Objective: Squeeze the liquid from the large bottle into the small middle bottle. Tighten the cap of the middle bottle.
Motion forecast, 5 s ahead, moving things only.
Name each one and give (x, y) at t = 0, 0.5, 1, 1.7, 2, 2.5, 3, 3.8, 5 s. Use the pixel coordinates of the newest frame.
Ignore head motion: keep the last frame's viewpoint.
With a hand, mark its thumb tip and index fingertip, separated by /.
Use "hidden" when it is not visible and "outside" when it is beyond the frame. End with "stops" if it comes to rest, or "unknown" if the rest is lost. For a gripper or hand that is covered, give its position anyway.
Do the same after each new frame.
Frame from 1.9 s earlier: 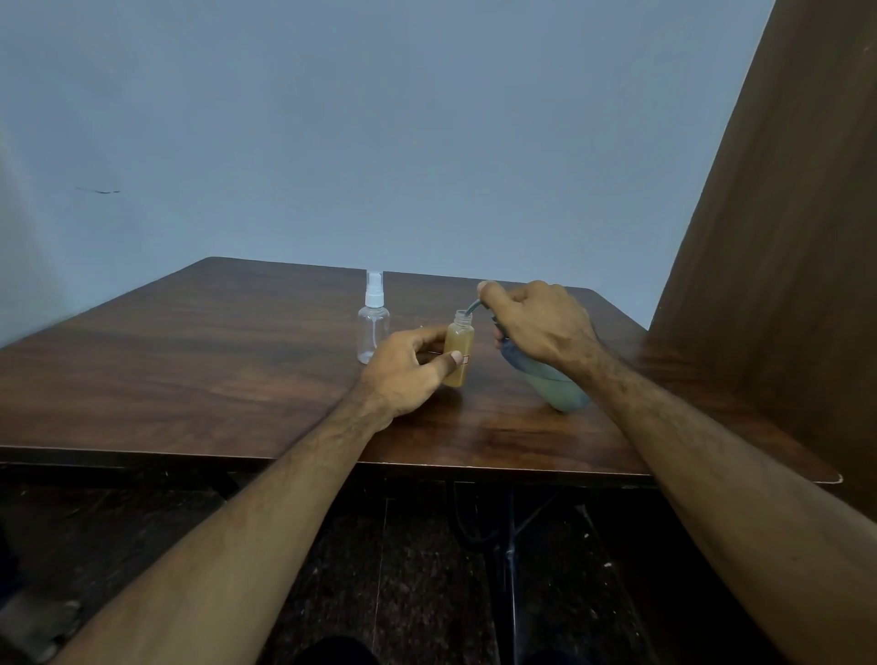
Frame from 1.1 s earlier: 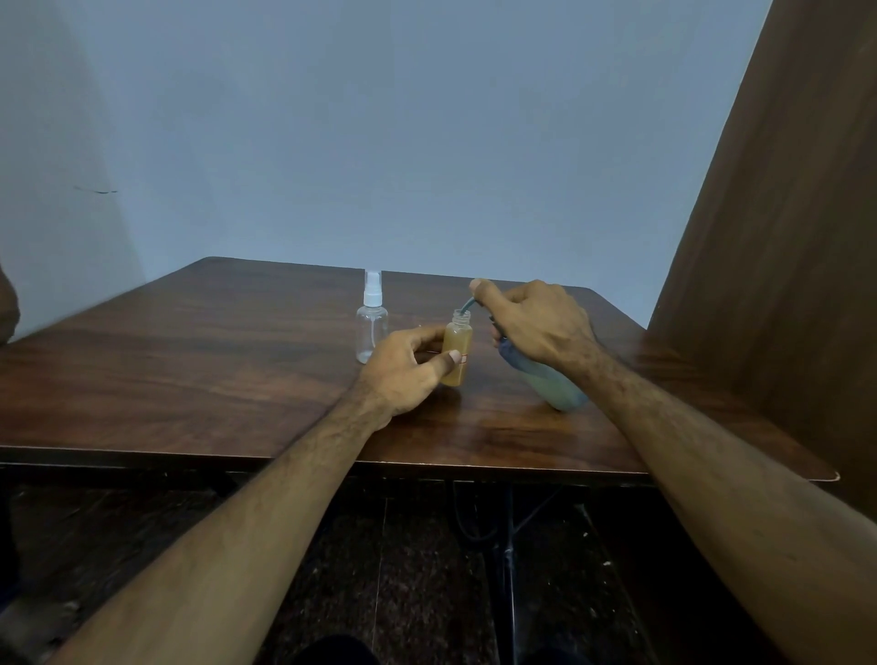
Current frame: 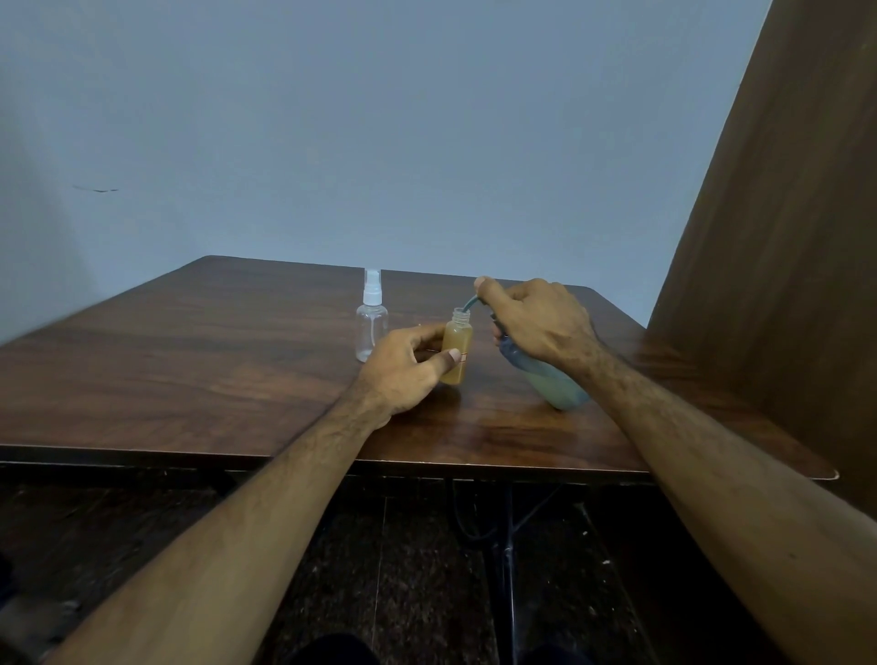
large blue pump bottle: (536, 366) (534, 365) (535, 365) (537, 365) (537, 365) (548, 345) (549, 338) (552, 330) (552, 330)
small bottle of yellow liquid: (456, 351) (457, 351) (456, 351) (457, 352) (457, 351) (458, 354) (454, 354) (432, 336) (441, 347)
blue spray cap: hidden hidden hidden hidden hidden hidden hidden (449, 351) (476, 247)
left hand: (458, 351)/(456, 327) (459, 350)/(458, 326) (460, 350)/(459, 328) (459, 350)/(458, 328) (460, 350)/(459, 328) (461, 356)/(460, 338) (459, 358)/(458, 341) (433, 337)/(437, 325) (445, 347)/(442, 336)
right hand: (483, 276)/(502, 340) (479, 276)/(505, 338) (481, 276)/(503, 341) (488, 276)/(503, 339) (483, 272)/(505, 339) (522, 257)/(530, 310) (543, 257)/(542, 292) (450, 354)/(440, 342) (484, 237)/(453, 234)

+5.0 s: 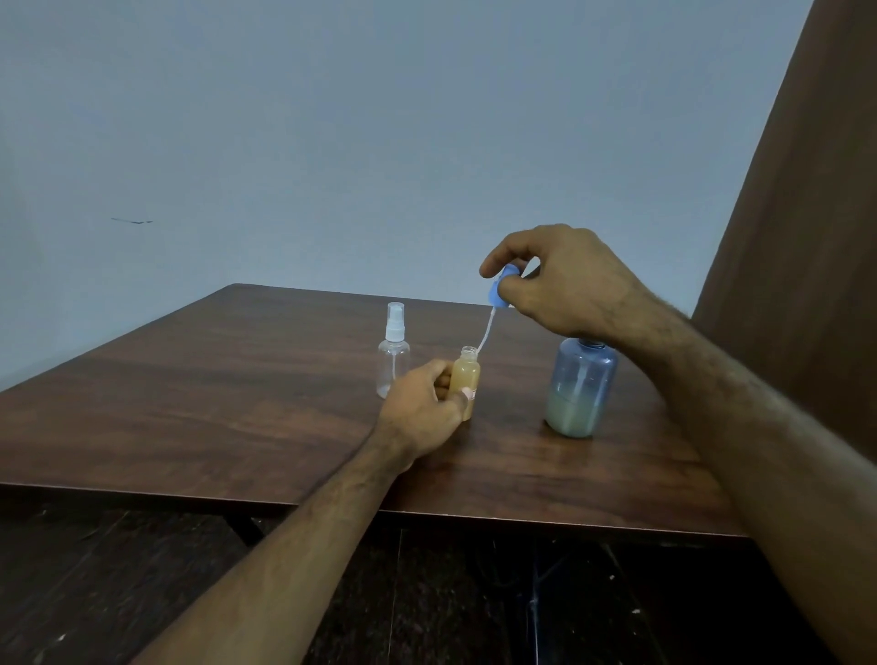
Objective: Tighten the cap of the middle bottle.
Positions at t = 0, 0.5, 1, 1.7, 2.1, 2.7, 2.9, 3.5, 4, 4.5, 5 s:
blue spray cap: (503, 287) (485, 295) (475, 335) (470, 340) stops
right hand: (511, 277)/(479, 274) (488, 290)/(464, 282) (482, 325)/(464, 315) (453, 348)/(472, 337) (469, 359)/(459, 327) (458, 352)/(468, 333) (469, 355)/(462, 332) (470, 349)/(465, 324) (463, 353)/(468, 329) (468, 354)/(474, 315) (464, 352)/(471, 325)

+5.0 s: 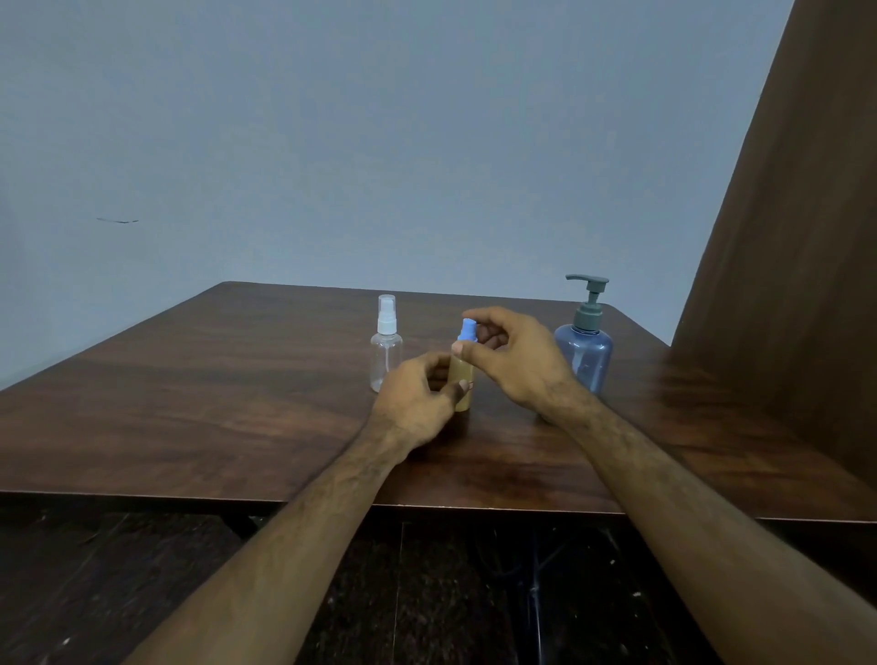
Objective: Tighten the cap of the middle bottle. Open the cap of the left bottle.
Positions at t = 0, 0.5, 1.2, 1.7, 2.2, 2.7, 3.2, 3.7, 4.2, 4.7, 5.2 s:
small bottle of yellow liquid: (460, 378) (459, 378) (459, 379) (462, 378) (460, 377) (457, 378) (459, 378) (461, 378) (443, 327) (442, 317) (440, 314)
blue spray cap: (467, 333) (466, 333) (463, 332) (467, 332) (462, 333) (462, 333) (462, 332) (466, 335) (446, 294) (446, 286) (443, 285)
left hand: (467, 379)/(464, 361) (465, 378)/(464, 362) (456, 379)/(465, 360) (465, 377)/(461, 364) (457, 377)/(463, 362) (459, 382)/(461, 361) (464, 382)/(454, 356) (453, 394)/(439, 364) (353, 306)/(353, 303) (375, 332)/(371, 316) (404, 353)/(381, 333)
right hand: (457, 343)/(464, 316) (462, 343)/(464, 305) (456, 344)/(461, 317) (450, 342)/(463, 337) (460, 345)/(457, 337) (448, 345)/(462, 343) (450, 346)/(473, 363) (453, 363)/(462, 356) (440, 310)/(446, 310) (436, 305)/(449, 303) (432, 326)/(436, 303)

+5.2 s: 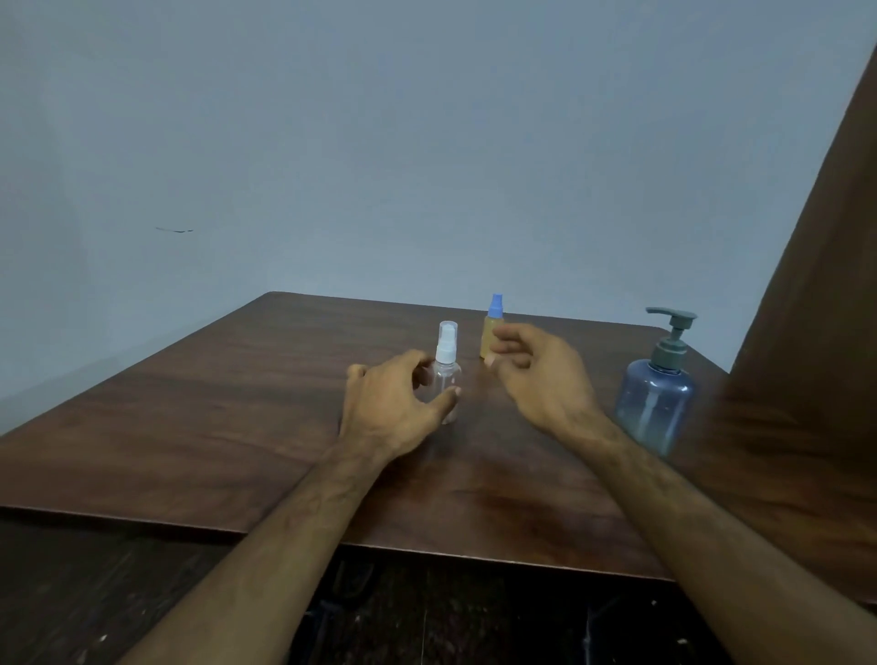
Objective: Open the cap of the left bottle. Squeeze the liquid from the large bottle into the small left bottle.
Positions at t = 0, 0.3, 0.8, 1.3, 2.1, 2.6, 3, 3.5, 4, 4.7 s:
large blue pump bottle: (654, 403) (654, 403) (654, 403) (654, 403) (654, 403) (654, 403) (654, 403) (654, 403) (654, 403) (586, 416)
small clear bottle: (444, 392) (499, 428) (502, 427) (500, 429) (502, 426) (493, 421) (492, 421) (494, 422) (502, 426) (502, 427)
white spray cap: (447, 343) (506, 368) (508, 369) (506, 367) (521, 342) (600, 293) (525, 412) (519, 423) stops
left hand: (463, 382)/(436, 359) (521, 422)/(487, 401) (515, 432)/(495, 391) (512, 427)/(499, 386) (510, 429)/(502, 387) (498, 424)/(495, 384) (499, 425)/(493, 383) (502, 427)/(495, 384) (507, 432)/(506, 392) (509, 432)/(503, 390)
right hand: (491, 354)/(495, 329) (493, 383)/(506, 366) (496, 388)/(505, 374) (511, 385)/(502, 347) (518, 359)/(514, 326) (597, 284)/(604, 273) (535, 424)/(513, 406) (548, 400)/(523, 387) (625, 370)/(695, 285) (569, 344)/(548, 368)

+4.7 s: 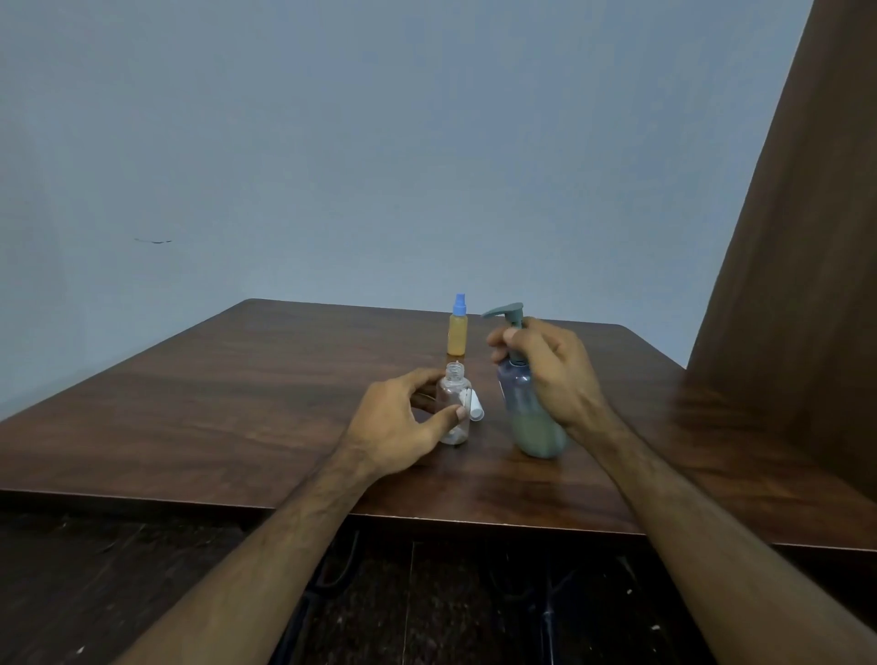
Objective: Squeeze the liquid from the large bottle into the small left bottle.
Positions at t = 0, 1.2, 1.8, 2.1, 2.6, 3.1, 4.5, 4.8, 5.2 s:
large blue pump bottle: (528, 395) (531, 408) (526, 412) stops
right hand: (507, 329)/(491, 352) (479, 327)/(487, 379) (469, 338)/(484, 386) (465, 338)/(487, 389) (459, 339)/(480, 391) (469, 338)/(483, 390) (472, 347)/(485, 395) (459, 338)/(477, 387) (459, 342)/(477, 394)

